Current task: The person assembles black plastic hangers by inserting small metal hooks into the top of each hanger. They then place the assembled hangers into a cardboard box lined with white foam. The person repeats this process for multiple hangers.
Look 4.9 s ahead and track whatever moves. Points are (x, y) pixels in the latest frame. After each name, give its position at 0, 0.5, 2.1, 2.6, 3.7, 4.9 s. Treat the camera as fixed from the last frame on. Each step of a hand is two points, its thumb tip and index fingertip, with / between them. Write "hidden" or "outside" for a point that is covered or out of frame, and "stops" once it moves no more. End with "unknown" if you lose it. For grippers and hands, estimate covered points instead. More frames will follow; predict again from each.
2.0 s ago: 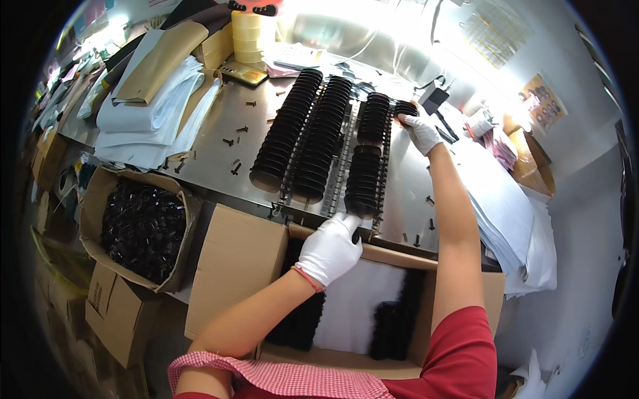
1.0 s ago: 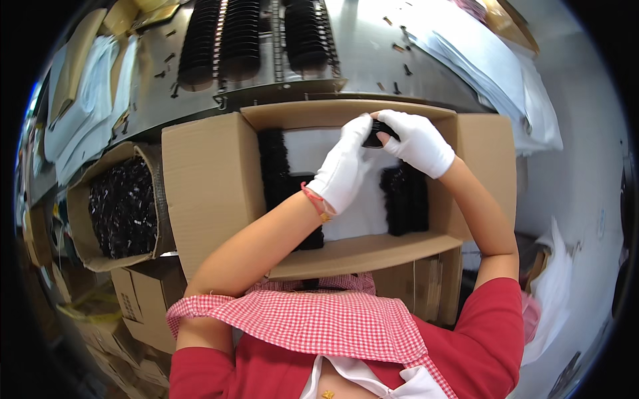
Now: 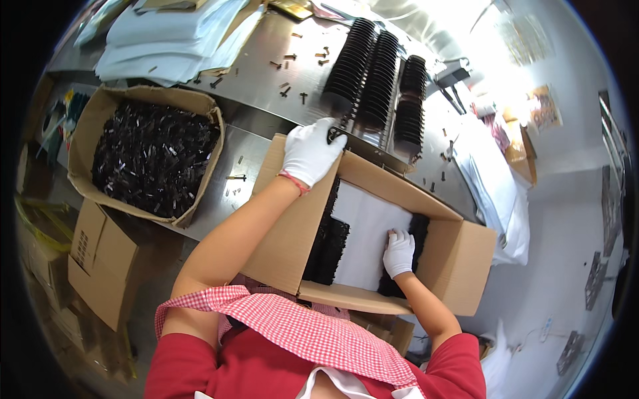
slotted metal lens rack: (379, 112) (376, 101) (385, 141) (385, 141) (373, 102) (369, 93)
stack of dark lenses: (372, 113) (371, 108) (391, 243) (338, 223) hidden hidden
stack of dark lenses: (382, 65) (382, 65) hidden hidden (373, 56) (393, 51)
left hand: (341, 136)/(329, 121) (346, 134)/(339, 128) (380, 251)/(376, 265) (242, 206)/(270, 177) (384, 171)/(381, 139) (385, 105)/(372, 102)
right hand: (387, 246)/(392, 231) (371, 121)/(383, 96) (395, 242)/(396, 232) (338, 222)/(337, 211) (373, 80)/(363, 56) (393, 60)/(385, 41)

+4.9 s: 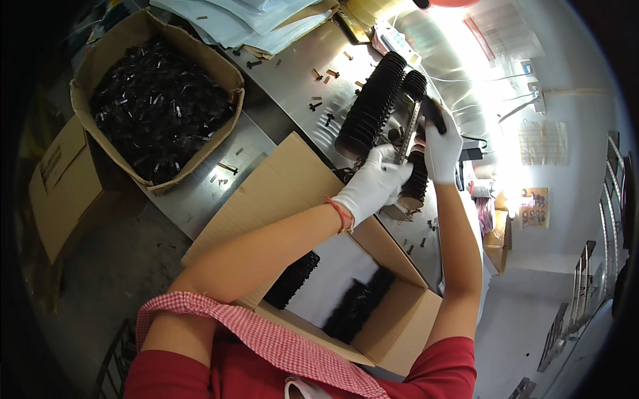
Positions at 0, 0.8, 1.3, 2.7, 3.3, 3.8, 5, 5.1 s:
slotted metal lens rack: (397, 145) (389, 140) (392, 144) (412, 185) (412, 185) (412, 185) (395, 144) (394, 143)
stack of dark lenses: (433, 115) (409, 80) (406, 77) (378, 274) (374, 290) (374, 290) hidden hidden
single dark lens: hidden hidden hidden (366, 240) (352, 286) (308, 250) hidden hidden
stack of dark lenses: (369, 108) (369, 108) (369, 108) (369, 108) (369, 108) (369, 108) (381, 101) (380, 101)
left hand: (410, 164)/(395, 154) (375, 201)/(375, 197) (379, 199)/(380, 194) (372, 246)/(365, 261) (345, 302)/(333, 303) (220, 196)/(228, 217) (357, 153)/(348, 117) (347, 160)/(342, 131)
right hand: (430, 123)/(431, 102) (398, 85)/(404, 70) (409, 82)/(406, 65) (372, 277)/(384, 267) (360, 295)/(354, 277) (314, 253)/(313, 242) (360, 180)/(359, 178) (360, 180)/(358, 178)

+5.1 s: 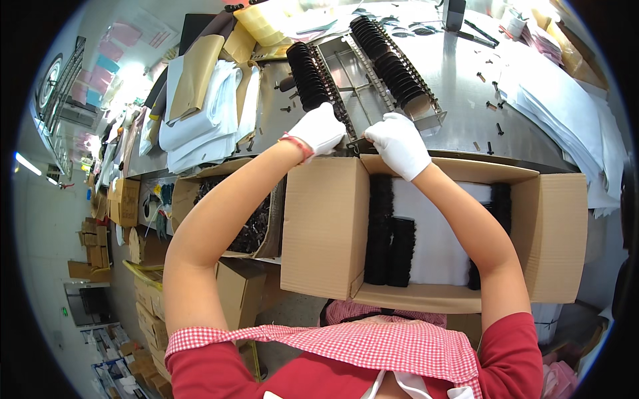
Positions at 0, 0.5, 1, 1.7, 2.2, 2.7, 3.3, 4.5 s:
stack of dark lenses: (313, 85) (328, 132) (367, 129) (358, 121) (369, 130) (348, 120) (368, 135) (484, 217)
left hand: (348, 137)/(330, 122) (339, 160)/(334, 143) (325, 102)/(300, 84) (341, 129)/(348, 115) (319, 86)/(311, 75) (341, 109)/(347, 107) (310, 56)/(303, 55) (419, 219)/(404, 212)
right hand: (376, 138)/(372, 138) (323, 172)/(320, 123) (364, 139)/(352, 117) (345, 130)/(346, 95) (367, 144)/(358, 121) (333, 130)/(338, 87) (363, 144)/(360, 122) (436, 238)/(429, 220)

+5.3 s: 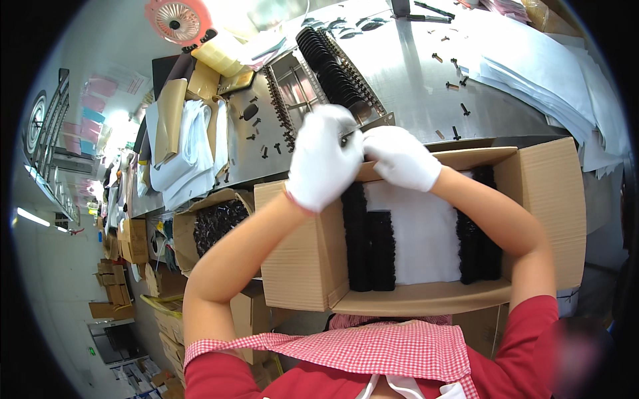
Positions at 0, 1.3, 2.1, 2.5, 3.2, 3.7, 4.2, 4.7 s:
stack of dark lenses: (333, 74) (333, 134) (331, 115) (328, 124) (334, 106) (322, 125) (326, 103) (346, 201)
left hand: (360, 139)/(348, 122) (342, 92)/(319, 73) (317, 102)/(322, 107) (333, 61)/(308, 48) (319, 95)/(323, 99) (325, 43)/(318, 22) (323, 87)/(327, 84) (360, 215)/(354, 173)
right hand: (372, 155)/(357, 150) (337, 144)/(332, 124) (318, 125)/(320, 94) (330, 129)/(320, 117) (323, 114)/(328, 85) (329, 135)/(321, 114) (316, 128)/(327, 86) (346, 201)/(338, 152)

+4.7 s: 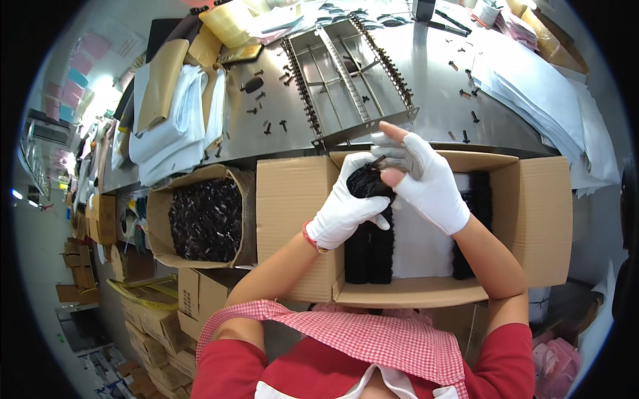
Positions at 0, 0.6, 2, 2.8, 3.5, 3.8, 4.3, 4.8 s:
slotted metal lens rack: (345, 80) (345, 80) (294, 83) (188, 216) (206, 211) (294, 194) (471, 287) outside
stack of dark lenses: (370, 184) (368, 208) (378, 203) stops
thin metal rods: hidden hidden hidden (302, 194) (574, 121) hidden hidden hidden
left hand: (386, 199)/(379, 157) (384, 214)/(387, 194) (260, 122)/(212, 56) (175, 236)/(153, 203) (166, 234)/(156, 190) (250, 223)/(266, 150) (451, 317)/(518, 326) (418, 292)/(461, 292)
right hand: (377, 183)/(375, 131) (385, 131)/(386, 121) (447, 20)/(395, 37) (231, 112)/(239, 122) unknown

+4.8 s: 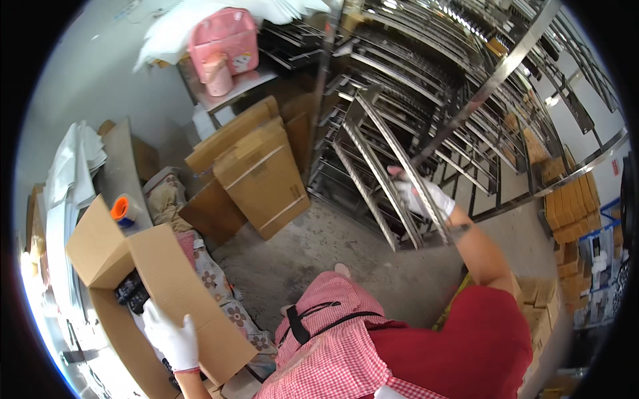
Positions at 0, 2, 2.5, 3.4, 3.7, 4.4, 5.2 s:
slotted metal rack loaded with dark lenses: hidden (402, 221) (404, 238) hidden hidden (81, 374) (114, 384)
left hand: (182, 321)/(148, 299) (155, 331)/(136, 333) (186, 310)/(165, 307) unknown
right hand: (407, 183)/(387, 173) (401, 222)/(406, 222) (408, 229)/(418, 238) (75, 330)/(64, 320) unknown

